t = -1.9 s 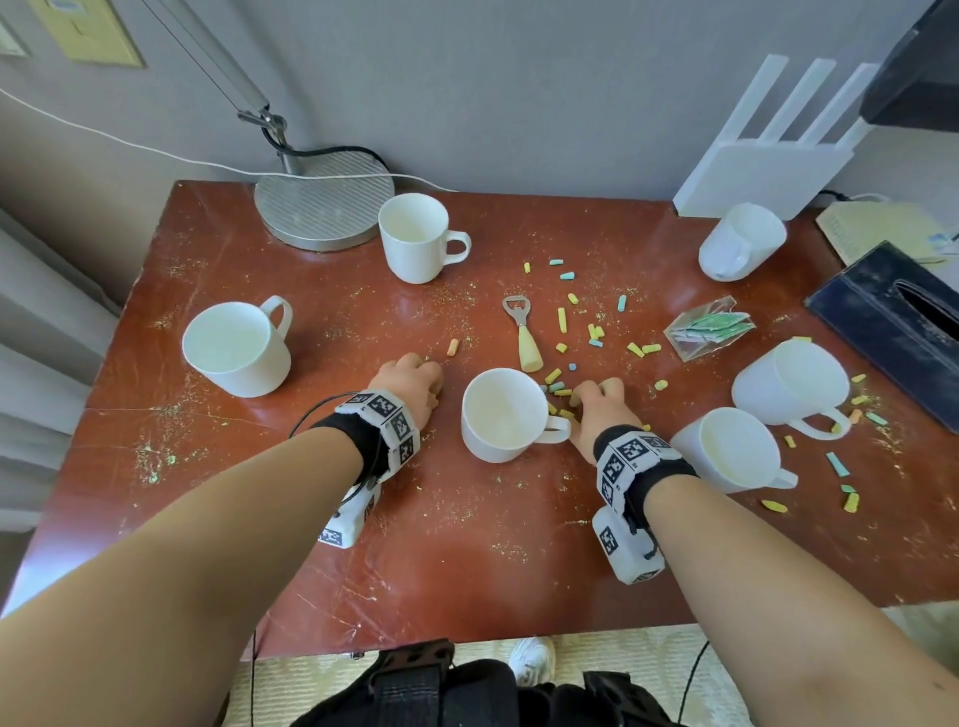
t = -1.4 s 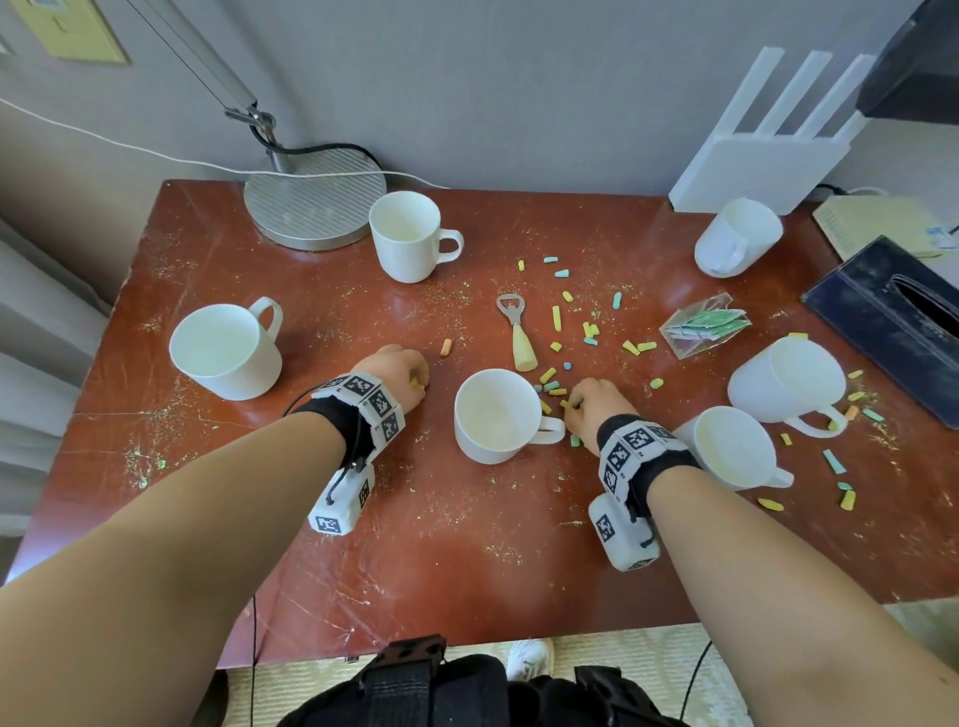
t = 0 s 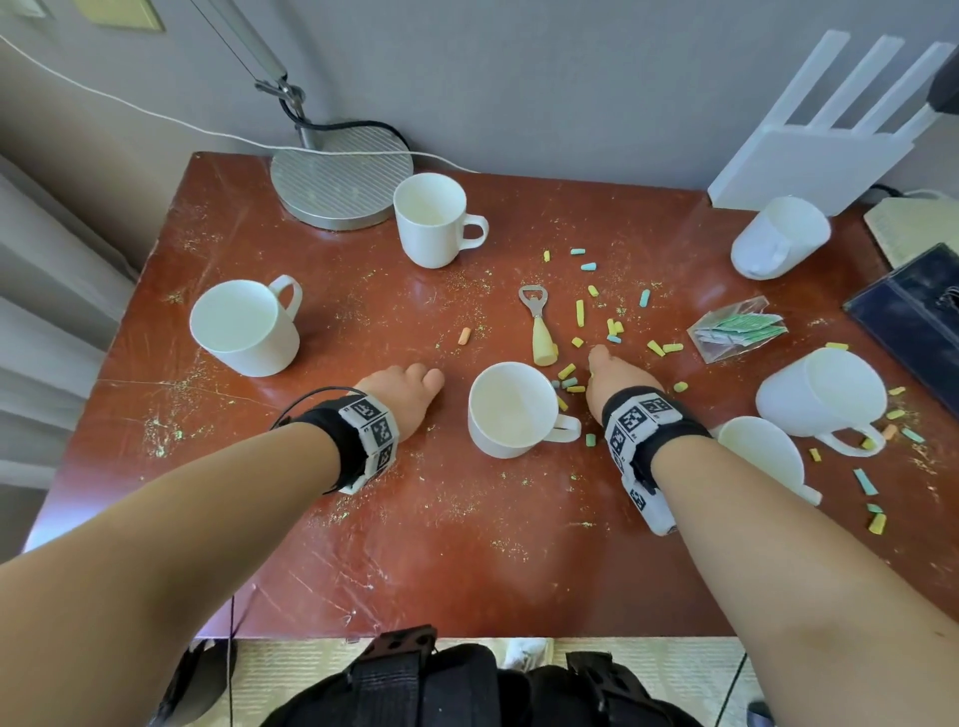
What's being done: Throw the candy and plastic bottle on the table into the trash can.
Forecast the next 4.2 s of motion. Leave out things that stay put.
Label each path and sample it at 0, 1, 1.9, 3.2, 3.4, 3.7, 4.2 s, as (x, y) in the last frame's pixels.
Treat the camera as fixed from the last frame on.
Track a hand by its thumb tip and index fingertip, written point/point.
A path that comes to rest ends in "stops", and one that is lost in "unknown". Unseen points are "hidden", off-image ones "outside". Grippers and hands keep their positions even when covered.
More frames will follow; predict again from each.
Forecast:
left hand: (408, 400)/(431, 374) (395, 376)/(400, 374) (451, 342)/(434, 348) (559, 345)/(554, 324) (551, 342)/(535, 320) (562, 355)/(555, 324) (569, 316)/(552, 319)
right hand: (608, 387)/(596, 359) (607, 372)/(594, 374) (576, 382)/(573, 371) (563, 387)/(581, 380) (558, 400)/(582, 384) (585, 402)/(587, 381) (601, 380)/(603, 387)

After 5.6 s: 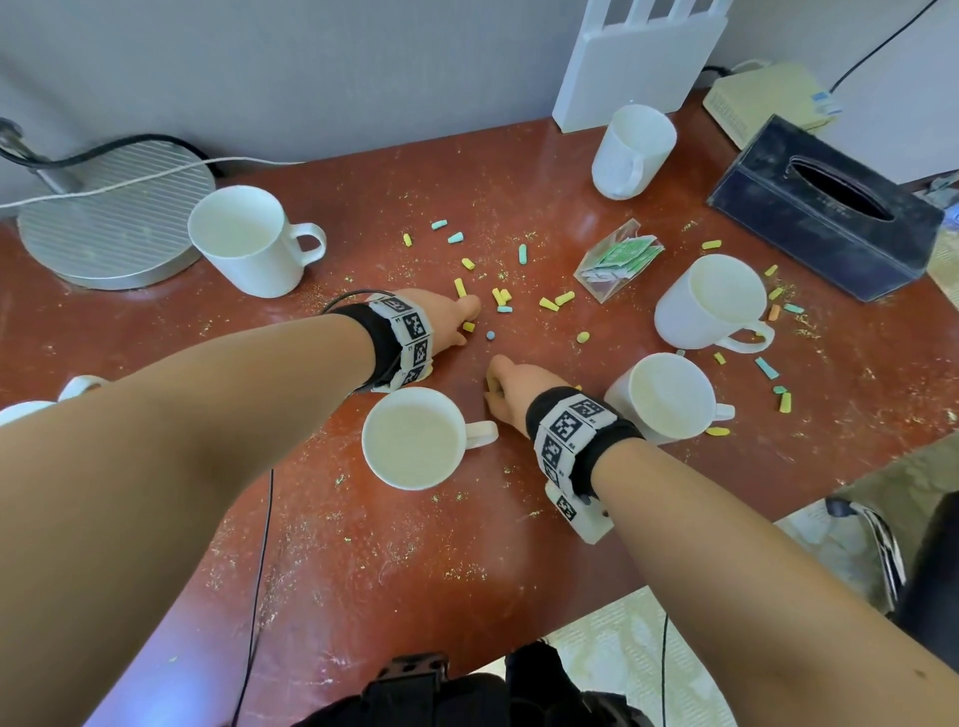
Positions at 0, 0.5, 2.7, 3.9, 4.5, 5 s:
handful of yellow and green candies: hidden (506, 331) outside hidden hidden hidden
left hand: (456, 338)/(457, 316) (439, 291)/(427, 288) outside outside outside/(706, 689) (770, 531)/(728, 460)
right hand: (490, 392)/(498, 385) (512, 321)/(499, 322) outside outside (829, 599)/(790, 564) (820, 438)/(801, 355)

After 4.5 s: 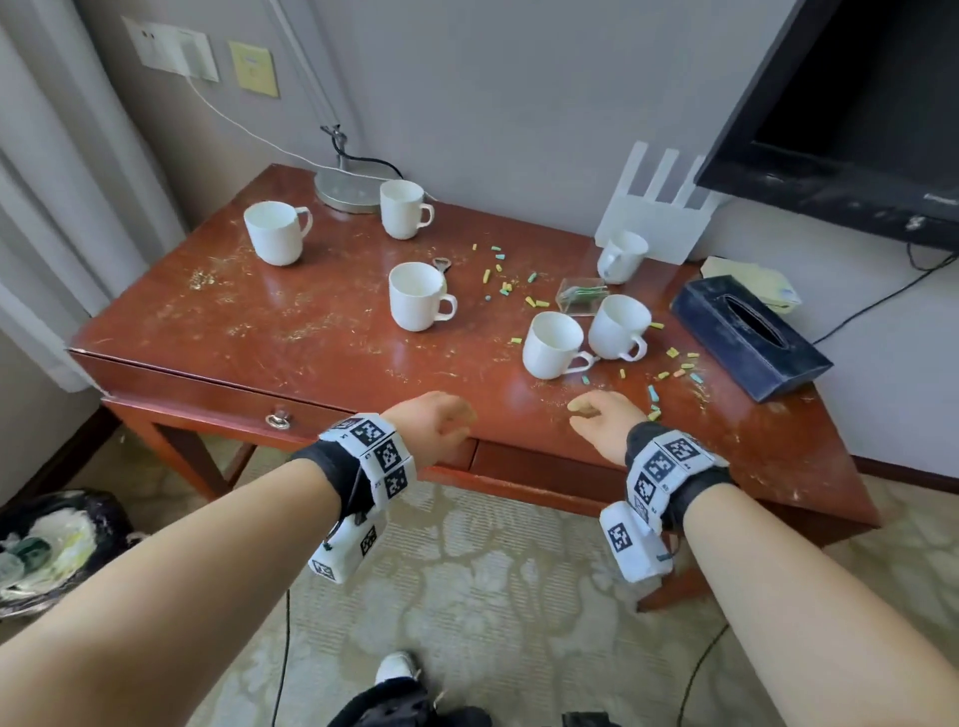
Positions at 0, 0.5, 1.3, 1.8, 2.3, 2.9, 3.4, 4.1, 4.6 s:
handful of yellow and blue candies: (659, 391) (659, 391) (644, 394) (648, 390) (641, 387) (647, 387) (656, 369) hidden hidden
left hand: (467, 423)/(474, 412) (574, 417)/(572, 379) (597, 407)/(597, 391) (594, 389)/(602, 389) (604, 373)/(596, 375) (600, 365)/(583, 357) (598, 361)/(582, 361) (631, 369)/(603, 364) (604, 380)/(587, 380)
right hand: (570, 418)/(565, 411) (652, 419)/(662, 370) (641, 392)/(632, 388) (652, 394)/(639, 377) (640, 393)/(630, 383) (647, 383)/(637, 381) (651, 359)/(651, 357) (638, 367)/(637, 362) (628, 364)/(627, 355)

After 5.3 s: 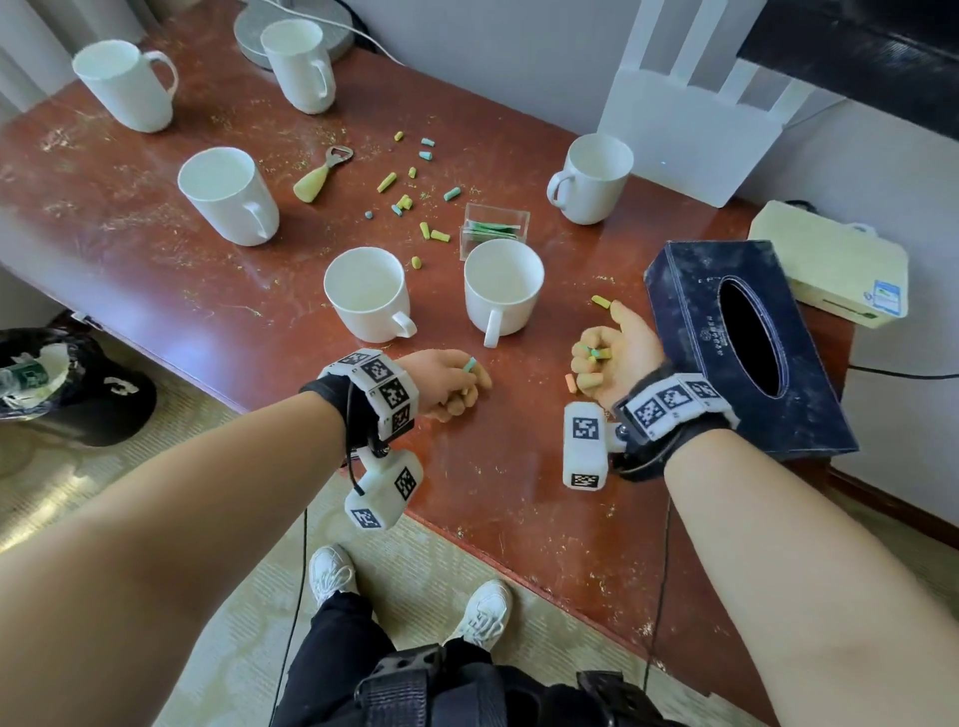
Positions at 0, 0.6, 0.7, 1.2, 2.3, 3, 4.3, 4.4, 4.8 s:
handful of yellow and blue candies: (596, 354) hidden hidden hidden hidden hidden hidden (622, 330) (596, 293)
left hand: (469, 380)/(484, 388) (567, 387)/(564, 362) (565, 384)/(567, 362) (522, 381)/(512, 384) (570, 357)/(569, 345) (549, 367)/(532, 381) (571, 364)/(556, 360) (573, 373)/(550, 363) (517, 406)/(507, 403)
right hand: (595, 321)/(596, 344) (602, 360)/(631, 360) (589, 359)/(630, 364) (589, 380)/(600, 350) (607, 371)/(624, 394) (630, 352)/(625, 353) unknown

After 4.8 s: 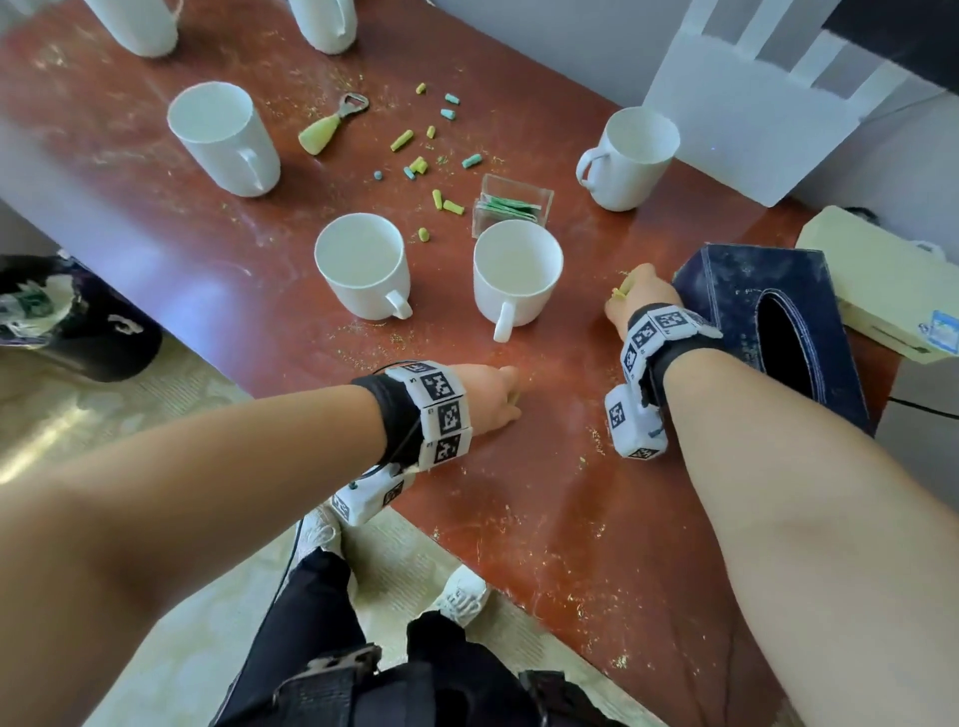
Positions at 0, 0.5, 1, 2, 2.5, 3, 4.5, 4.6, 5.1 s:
handful of yellow and blue candies: (619, 291) (622, 268) (73, 168) outside outside outside hidden hidden hidden
left hand: (515, 407)/(505, 401) (451, 382)/(438, 388) (139, 359)/(132, 381) outside outside outside outside outside (8, 36)/(53, 50)
right hand: (615, 298)/(632, 289) (603, 272)/(615, 270) (38, 123)/(123, 151) outside outside outside outside outside outside

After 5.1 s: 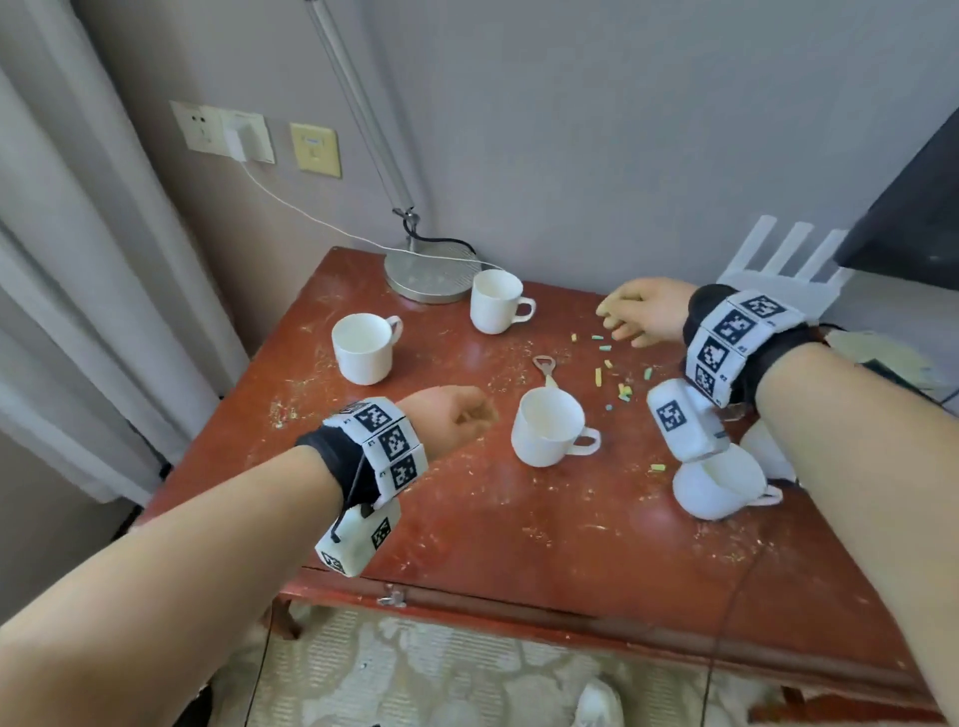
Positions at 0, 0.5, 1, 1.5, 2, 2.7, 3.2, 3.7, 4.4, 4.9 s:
handful of blue and yellow candies: (665, 409) (665, 409) (654, 402) (644, 395) (634, 389) hidden hidden (656, 326) hidden hidden
small bunch of yellow candies: (625, 391) (625, 391) (625, 391) (625, 391) (624, 390) (623, 388) (610, 379) (597, 369) hidden hidden
left hand: (487, 420)/(494, 417) (655, 452)/(661, 441) (642, 458)/(640, 450) (619, 425)/(615, 413) (618, 430)/(613, 417) (631, 388)/(606, 386) (615, 390)/(604, 381) (607, 384)/(607, 384) (592, 371)/(584, 373) (585, 353)/(575, 352)
right hand: (601, 307)/(596, 318) (679, 392)/(661, 378) (682, 442)/(635, 404) (650, 409)/(628, 397) (647, 395)/(643, 391) (640, 351)/(656, 357) (642, 370)/(655, 360) (635, 315)/(649, 319) (604, 349)/(616, 351) (608, 334)/(611, 332)

